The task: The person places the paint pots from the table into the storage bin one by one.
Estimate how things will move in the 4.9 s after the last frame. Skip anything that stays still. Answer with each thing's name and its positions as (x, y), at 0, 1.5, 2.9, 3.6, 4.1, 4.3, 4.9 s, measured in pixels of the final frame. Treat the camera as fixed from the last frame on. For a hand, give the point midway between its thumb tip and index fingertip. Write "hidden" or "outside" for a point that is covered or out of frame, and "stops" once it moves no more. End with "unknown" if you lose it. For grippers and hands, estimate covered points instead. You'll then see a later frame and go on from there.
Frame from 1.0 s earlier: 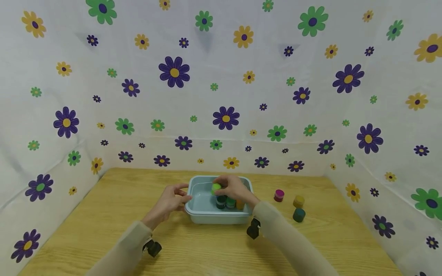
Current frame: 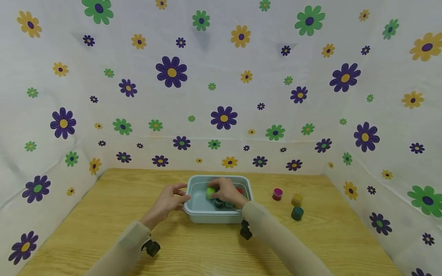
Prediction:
right hand: (210, 190) (222, 182) (252, 177) (265, 181) (270, 187) (271, 190) (269, 194)

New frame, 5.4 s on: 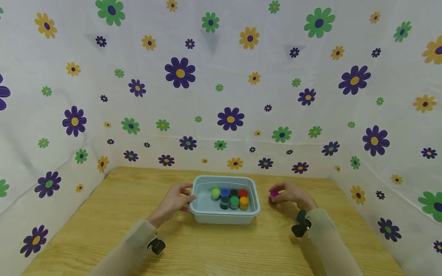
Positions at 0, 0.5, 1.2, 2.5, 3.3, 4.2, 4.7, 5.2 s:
magenta paint pot: (274, 197) (271, 196) (265, 189) (236, 191) (220, 195) (216, 201) stops
right hand: (270, 193) (267, 192) (262, 187) (233, 189) (218, 193) (215, 198) stops

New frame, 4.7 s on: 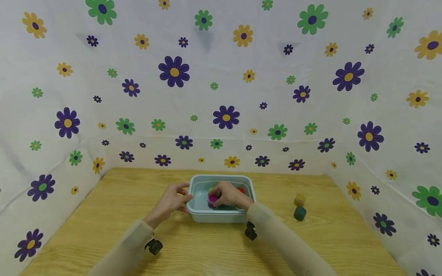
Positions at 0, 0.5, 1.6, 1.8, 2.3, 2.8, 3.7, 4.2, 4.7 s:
dark teal paint pot: hidden hidden hidden hidden (300, 213) (300, 213) (299, 213) (296, 212) (288, 206)
right hand: (212, 199) (212, 196) (244, 183) (252, 184) (274, 187) (291, 194) (294, 208) (292, 209) (284, 203)

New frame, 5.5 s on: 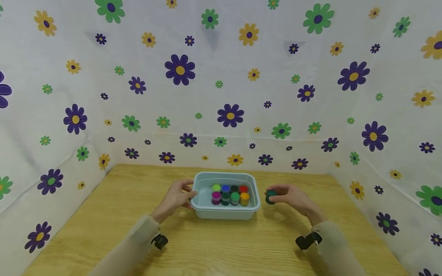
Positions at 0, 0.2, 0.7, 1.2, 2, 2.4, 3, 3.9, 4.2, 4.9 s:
dark teal paint pot: (271, 197) (266, 192) (251, 185) (238, 186) (215, 186) (209, 186) (208, 189) stops
right hand: (268, 192) (263, 187) (248, 181) (235, 183) (214, 183) (208, 183) (208, 187) (210, 187) (209, 187) (215, 187)

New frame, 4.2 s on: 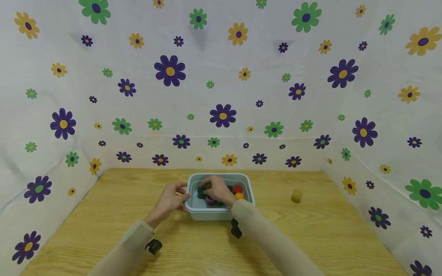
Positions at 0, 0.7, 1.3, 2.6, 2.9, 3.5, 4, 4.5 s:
mustard yellow paint pot: (296, 196) (296, 196) (296, 196) (296, 196) (296, 196) (296, 196) (295, 197) (286, 197)
right hand: (204, 188) (209, 188) (228, 183) (274, 184) (280, 185) (289, 191) (290, 193) (281, 194)

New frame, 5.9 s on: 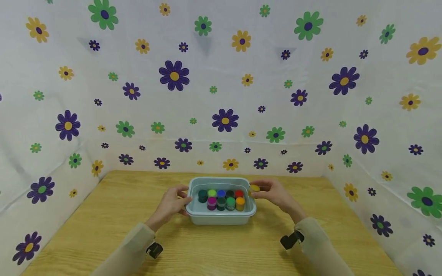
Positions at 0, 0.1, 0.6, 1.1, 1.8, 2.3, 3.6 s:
mustard yellow paint pot: (254, 190) (254, 190) (249, 189) (234, 191) (211, 197) (202, 198) (202, 203)
right hand: (251, 187) (251, 187) (246, 187) (231, 189) (209, 194) (201, 195) (202, 200)

